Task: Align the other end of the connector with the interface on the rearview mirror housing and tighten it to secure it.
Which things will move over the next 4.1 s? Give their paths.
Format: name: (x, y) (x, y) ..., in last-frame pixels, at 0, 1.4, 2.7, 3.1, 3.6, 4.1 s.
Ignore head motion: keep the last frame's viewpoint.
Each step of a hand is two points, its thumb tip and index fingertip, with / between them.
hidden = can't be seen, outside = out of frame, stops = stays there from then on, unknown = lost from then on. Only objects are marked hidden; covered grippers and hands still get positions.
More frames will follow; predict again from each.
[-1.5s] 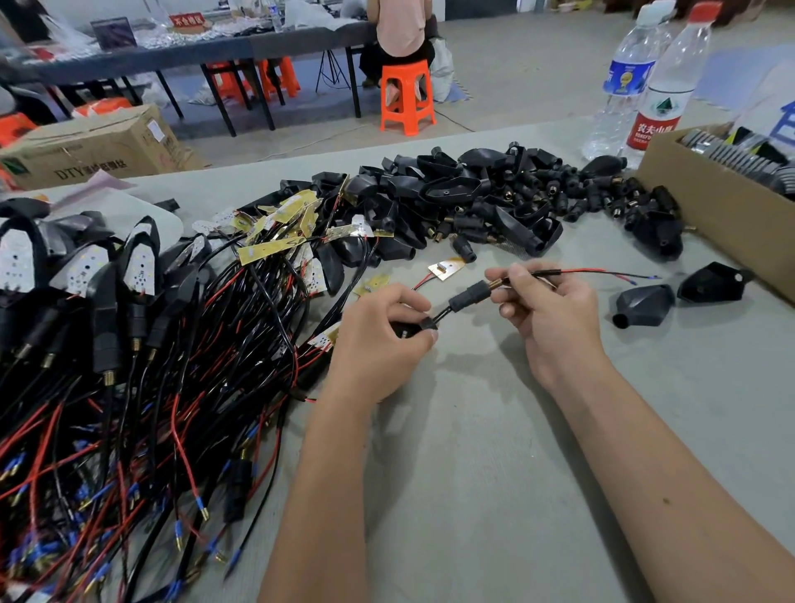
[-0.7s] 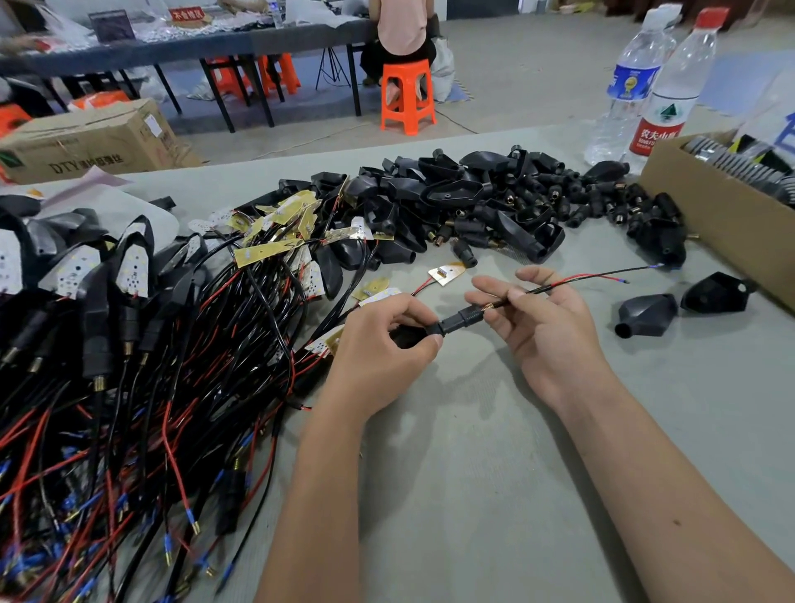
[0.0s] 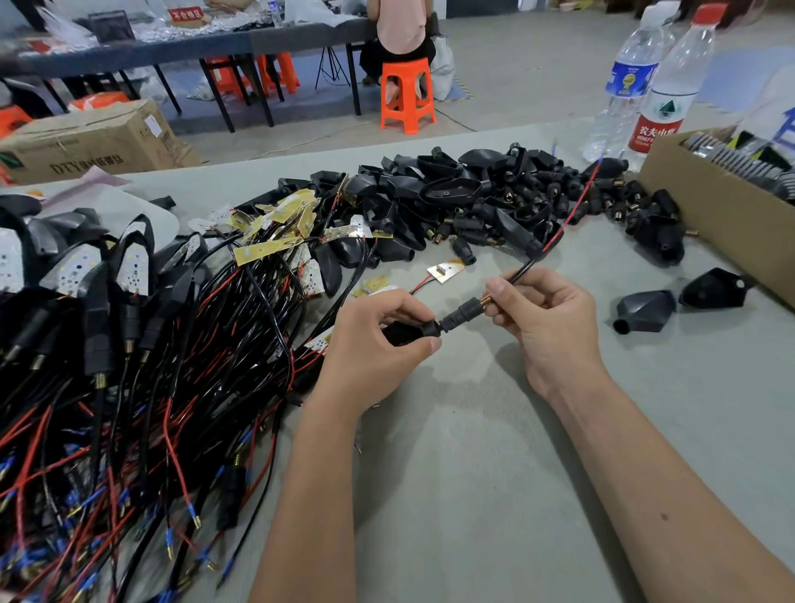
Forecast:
black mirror housing with cable and connector: (404, 332) (413, 333) (425, 326) (442, 304) stops
left hand: (436, 341)/(434, 324) (453, 329)/(448, 309) (459, 341)/(439, 309) (412, 321)/(401, 326) (390, 311)/(394, 308) (421, 314)/(430, 304)
right hand: (487, 282)/(497, 279) (476, 292)/(481, 297) (447, 313)/(453, 297) (484, 284)/(483, 285) (479, 288)/(478, 284) (477, 287)/(475, 283)

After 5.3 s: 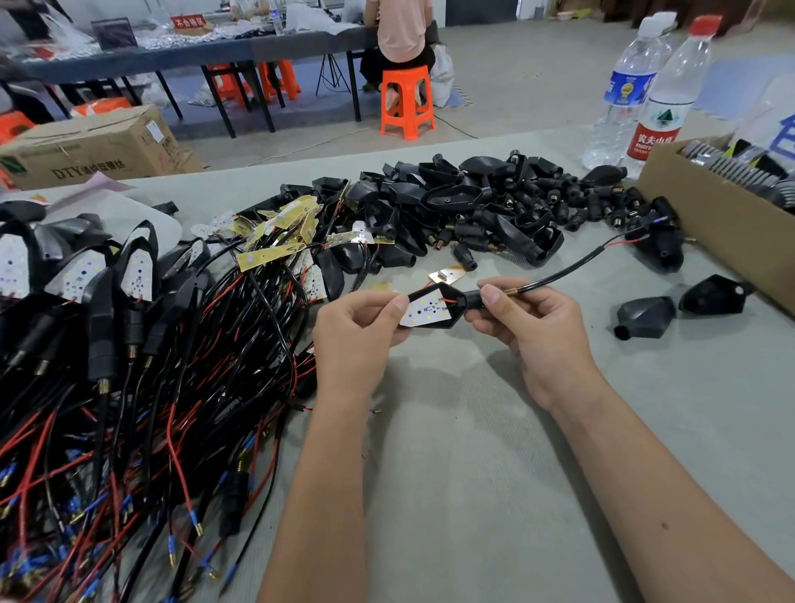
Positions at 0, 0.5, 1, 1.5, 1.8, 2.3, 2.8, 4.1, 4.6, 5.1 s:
black mirror housing with cable and connector: (435, 307) (437, 310) (431, 314) (424, 325) (423, 314) (422, 311) (418, 307) (409, 299) (405, 301) (387, 307)
left hand: (400, 300)/(398, 297) (408, 319)/(408, 312) (403, 325)/(391, 325) (399, 340)/(388, 332) (402, 313)/(383, 315) (398, 304)/(383, 307) (391, 299)/(386, 304) (386, 303)/(381, 304) (388, 303)/(381, 296) (365, 307)/(355, 288)
right hand: (486, 291)/(482, 285) (494, 286)/(480, 288) (510, 281)/(510, 279) (514, 278)/(505, 280) (487, 295)/(495, 295) (486, 293)/(495, 293) (482, 292)/(490, 293) (502, 286)/(500, 286) (494, 287)/(489, 293) (444, 289)/(463, 293)

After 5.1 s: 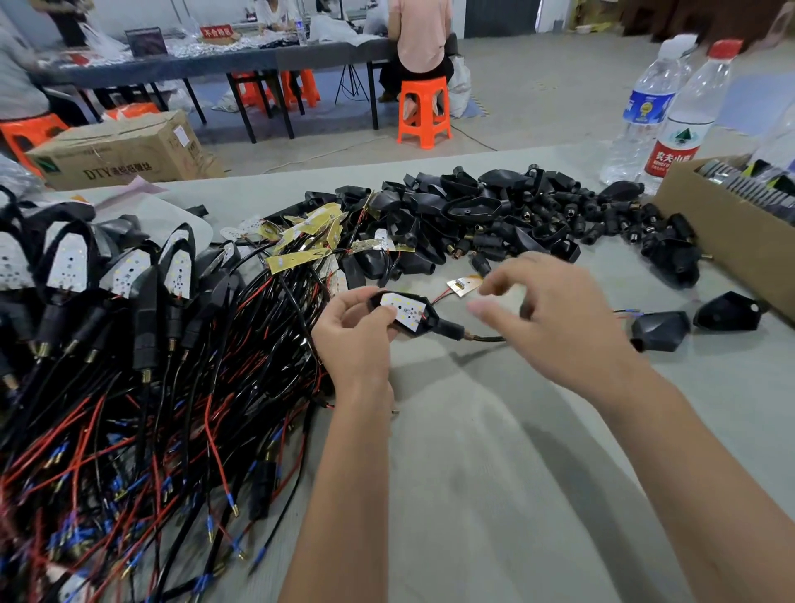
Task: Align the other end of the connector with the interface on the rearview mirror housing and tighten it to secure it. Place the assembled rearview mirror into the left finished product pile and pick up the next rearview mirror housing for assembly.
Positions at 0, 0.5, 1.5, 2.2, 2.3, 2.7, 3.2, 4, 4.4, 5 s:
black mirror housing with cable and connector: (407, 312) (421, 325) (281, 151) (153, 225) (139, 230) (145, 234) stops
black mirror housing shell: (661, 331) (661, 331) (661, 331) (661, 331) (661, 331) (661, 331) (661, 331) (661, 331) (661, 331) (610, 351)
black cable with white LED board: hidden hidden hidden hidden hidden hidden hidden (496, 273) (571, 264) (659, 292)
left hand: (388, 311)/(380, 293) (409, 289)/(399, 299) (241, 288)/(265, 315) (24, 371)/outside (41, 337)/(28, 322) (321, 305)/(329, 301) (343, 313)/(348, 298) (435, 315)/(437, 314) (569, 322)/(548, 311) (608, 368)/(582, 358)
right hand: (467, 296)/(484, 301) (451, 346)/(456, 347) (249, 184)/(252, 208) (98, 274)/(110, 288) (115, 258)/(134, 285) (359, 302)/(383, 289) (371, 270)/(362, 239) (585, 231)/(564, 245) (554, 283)/(547, 298) (653, 277)/(645, 286)

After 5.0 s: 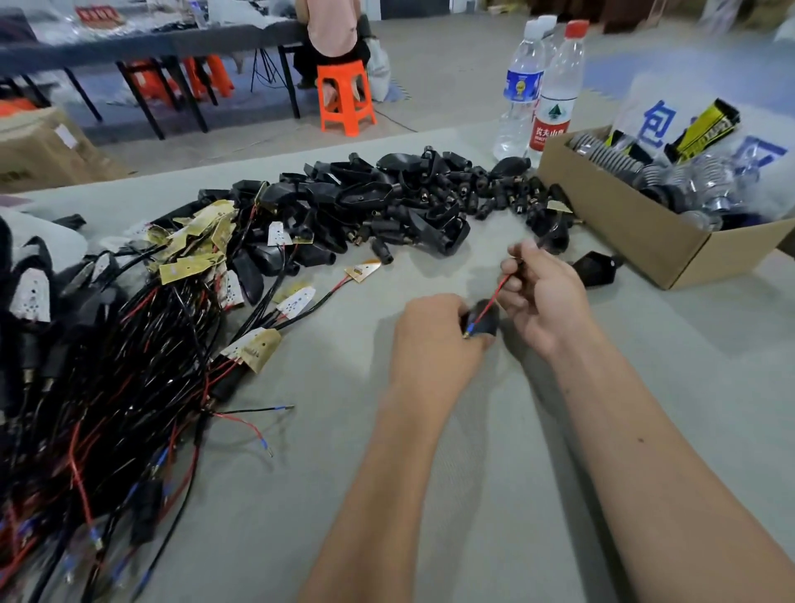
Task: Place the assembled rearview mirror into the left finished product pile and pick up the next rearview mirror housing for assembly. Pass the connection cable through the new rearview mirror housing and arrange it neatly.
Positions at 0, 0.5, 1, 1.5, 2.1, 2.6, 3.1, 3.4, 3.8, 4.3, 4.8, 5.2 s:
black mirror housing shell: (482, 318) (341, 328) (349, 307) (353, 321) (371, 288) (374, 293) (333, 312) (345, 323) (352, 318) (366, 315) (377, 313) (405, 297)
black cable with white LED board: (524, 259) (438, 263) (430, 266) (418, 269) (396, 271) (387, 279) (340, 294) (330, 313) (330, 324) (325, 328) (327, 335) (324, 328)
left hand: (485, 334)/(465, 328) (307, 325)/(319, 324) (310, 312)/(324, 313) (334, 315)/(329, 323) (269, 318)/(274, 327) (272, 301)/(266, 291) (335, 333)/(312, 294) (344, 349)/(326, 306) (362, 339)/(338, 301) (371, 339)/(343, 303) (309, 348)/(317, 340) (307, 349)/(298, 338)
right hand: (519, 245)/(511, 254) (404, 273)/(404, 273) (404, 274)/(403, 274) (354, 300)/(367, 297) (370, 285)/(384, 272) (353, 309)/(371, 283) (427, 260)/(405, 274) (394, 273)/(390, 275) (362, 302)/(364, 303) (365, 301)/(384, 289) (375, 301)/(376, 298) (403, 286)/(406, 287)

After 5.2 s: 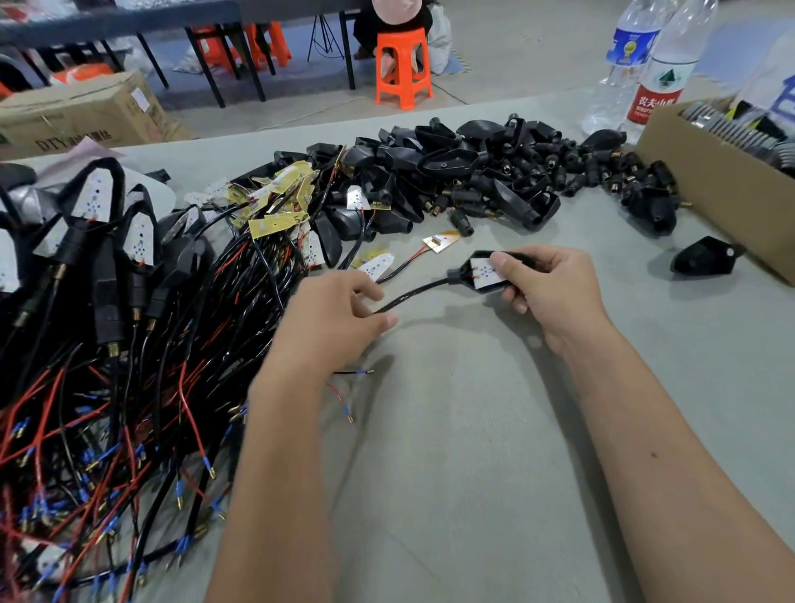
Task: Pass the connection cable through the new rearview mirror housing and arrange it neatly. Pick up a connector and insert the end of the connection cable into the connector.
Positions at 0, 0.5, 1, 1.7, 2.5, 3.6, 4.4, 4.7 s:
black mirror housing shell: (493, 271) (496, 285) (478, 311) (509, 325) (508, 373) (504, 487) (505, 494) (505, 494)
black cable with white LED board: (407, 295) (405, 274) (398, 279) (427, 312) (432, 320) (447, 358) (443, 365) (443, 366)
black connector with brass threaded tip: (461, 224) (461, 224) (461, 224) (469, 239) (479, 257) (489, 266) (468, 253) (464, 257)
left hand: (391, 314)/(383, 302) (320, 257)/(360, 250) (357, 218)/(388, 255) (409, 230)/(429, 232) (405, 241)/(417, 247) (412, 249)/(414, 261) (426, 263)/(434, 270) (433, 262)/(441, 270)
right hand: (493, 259)/(495, 260) (494, 267)/(507, 276) (465, 305)/(507, 314) (464, 237)/(445, 230) (483, 264)/(479, 245) (454, 246)/(452, 264) (477, 244)/(482, 242) (471, 248)/(477, 247)

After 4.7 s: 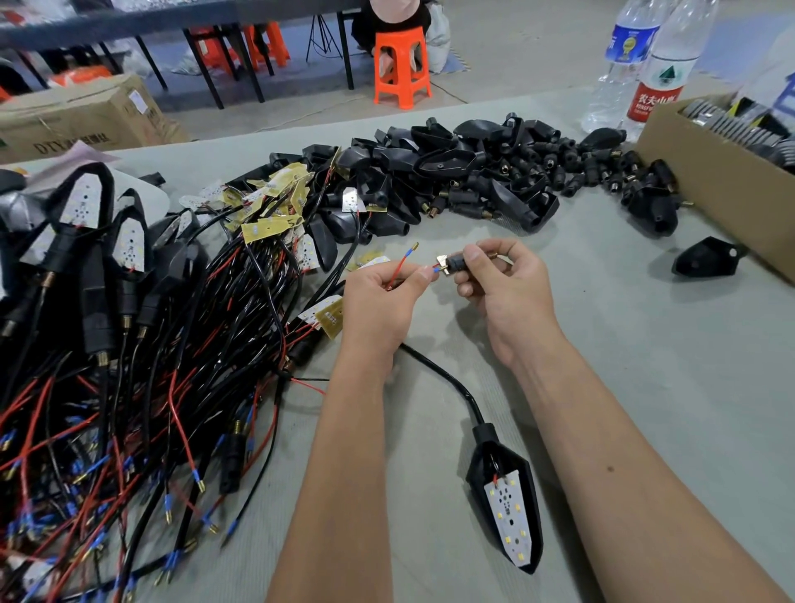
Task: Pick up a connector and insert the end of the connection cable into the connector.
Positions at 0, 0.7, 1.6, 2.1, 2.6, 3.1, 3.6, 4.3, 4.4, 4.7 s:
black mirror housing shell: (504, 504) (506, 512) (512, 533) (505, 519) (502, 516) (507, 532) stops
black cable with white LED board: (441, 372) (448, 372) (462, 376) (477, 365) (472, 366) (482, 376) (494, 369) (487, 374) (487, 373) (482, 376)
black connector with brass threaded tip: (461, 261) (458, 259) (454, 262) (483, 247) (463, 253) (465, 250) (474, 257) (475, 255) (474, 255) (468, 258)
left hand: (430, 266)/(437, 274) (411, 277)/(411, 266) (432, 274)/(403, 271) (450, 294)/(439, 280) (427, 256)/(423, 244) (420, 255)/(422, 241) (436, 279)/(441, 280) (442, 285)/(448, 285) (442, 287)/(449, 285) (437, 274)/(443, 277)
right hand: (468, 251)/(474, 249) (463, 251)/(478, 246) (456, 256)/(464, 250) (483, 240)/(479, 236) (449, 253)/(445, 260) (452, 249)/(450, 257) (474, 239)/(466, 248) (476, 233)/(466, 244) (475, 233)/(465, 243) (466, 236)/(457, 243)

